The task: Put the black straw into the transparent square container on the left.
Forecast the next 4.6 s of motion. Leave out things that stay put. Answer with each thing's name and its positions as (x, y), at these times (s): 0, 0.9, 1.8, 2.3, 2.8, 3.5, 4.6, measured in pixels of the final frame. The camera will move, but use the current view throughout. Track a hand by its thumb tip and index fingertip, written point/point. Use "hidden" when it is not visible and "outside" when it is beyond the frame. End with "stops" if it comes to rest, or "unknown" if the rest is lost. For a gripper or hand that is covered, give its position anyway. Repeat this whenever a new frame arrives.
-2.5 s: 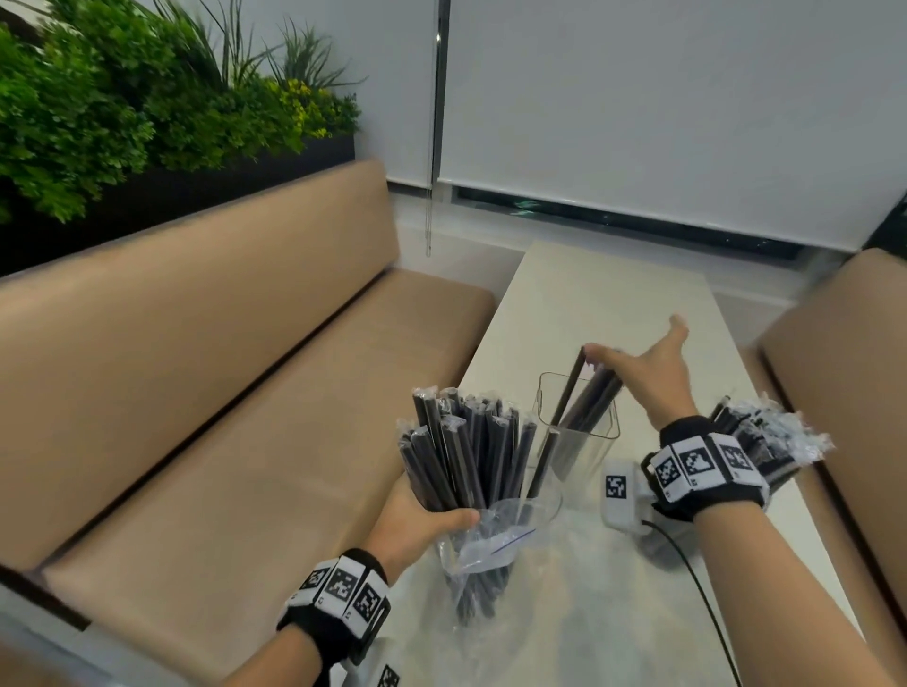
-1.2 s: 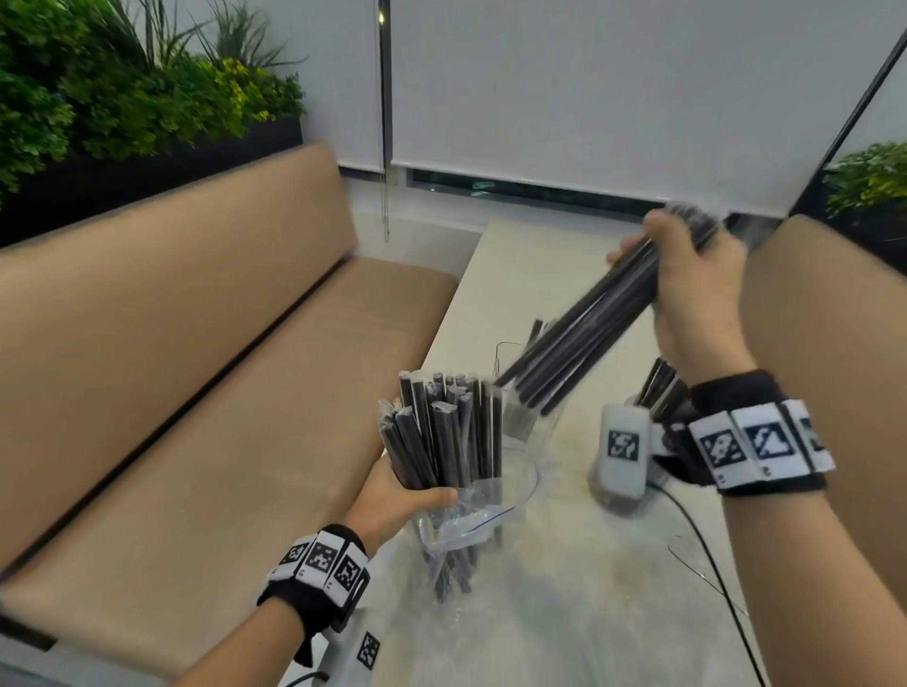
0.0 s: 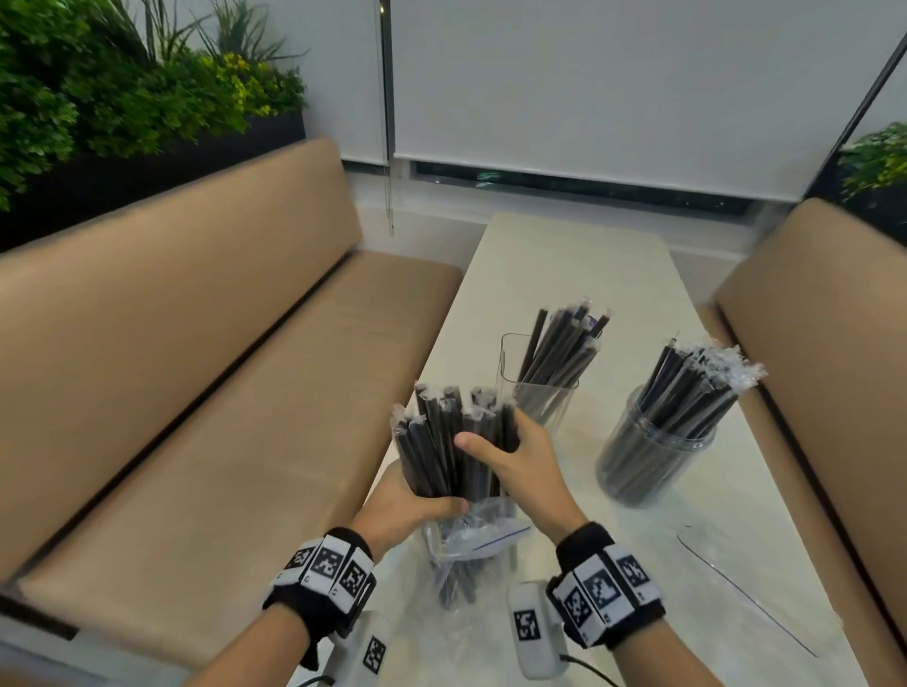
clear zip plastic bag: (475, 559) (476, 564) (478, 544) (475, 537) stops
bunch of wrapped black straws: (475, 460) (551, 390) (559, 273) (520, 285) (531, 355) stops
left hand: (467, 510)/(464, 460) (473, 500)/(462, 458) (459, 497)/(445, 461) (456, 495)/(441, 459) stops
right hand: (460, 434)/(469, 409) (556, 316)/(563, 313) (589, 194)/(621, 181) (522, 240)/(543, 220) (574, 272)/(606, 199) (499, 367)/(551, 286) (494, 444)/(512, 374)

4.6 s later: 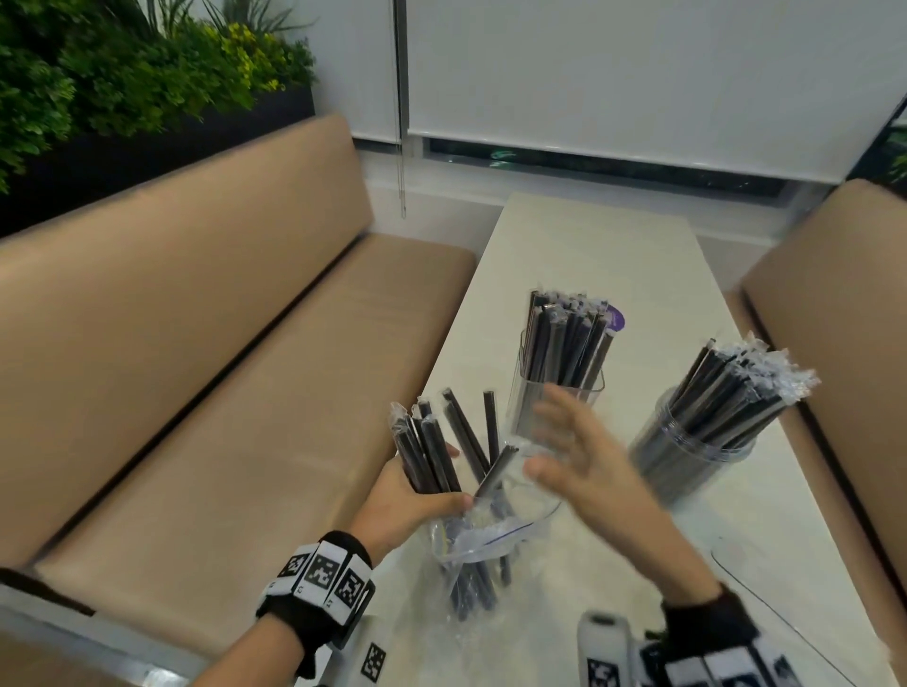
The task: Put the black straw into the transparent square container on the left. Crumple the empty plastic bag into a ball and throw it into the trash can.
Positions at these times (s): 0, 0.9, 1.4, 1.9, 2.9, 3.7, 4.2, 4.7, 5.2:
clear zip plastic bag: (492, 545) (507, 594) (569, 625) stops
clear zip plastic bag: (787, 609) (787, 609) (787, 609) (787, 609) (787, 609) (787, 609) (787, 609) (787, 609) (829, 685)
bunch of wrapped black straws: (456, 499) (546, 472) (677, 229) hidden hidden (553, 373) stops
left hand: (472, 501)/(455, 458) (510, 540)/(500, 474) (453, 480)/(417, 439) unknown
right hand: (517, 463)/(535, 379) (534, 419)/(532, 421) (693, 151)/(707, 142) unknown

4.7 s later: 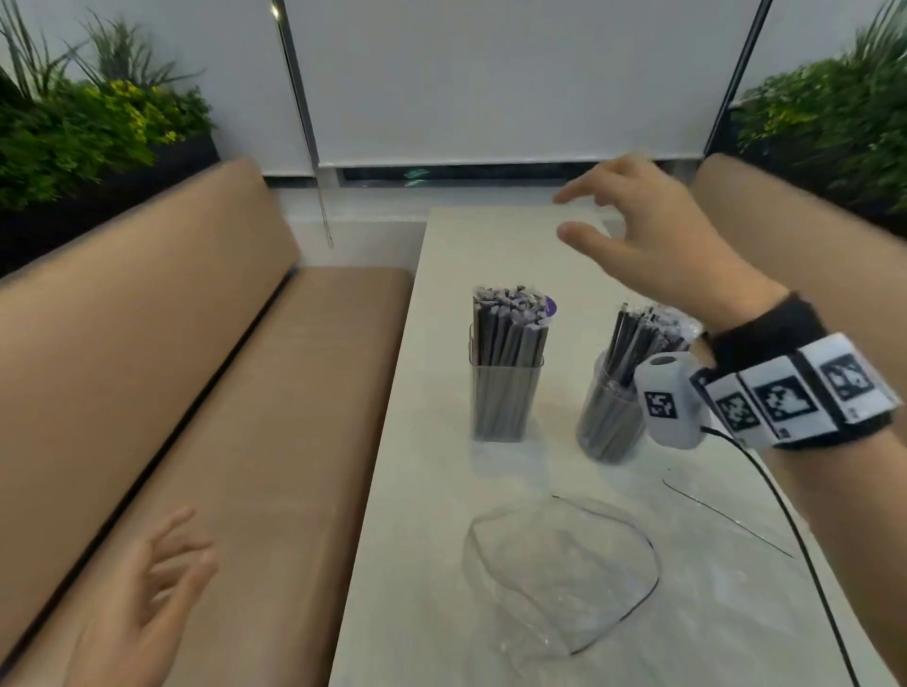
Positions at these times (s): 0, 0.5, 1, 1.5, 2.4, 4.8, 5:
clear zip plastic bag: (560, 581) (560, 581) (560, 581) (572, 625) outside hidden outside
clear zip plastic bag: (723, 545) (771, 560) outside outside outside hidden outside

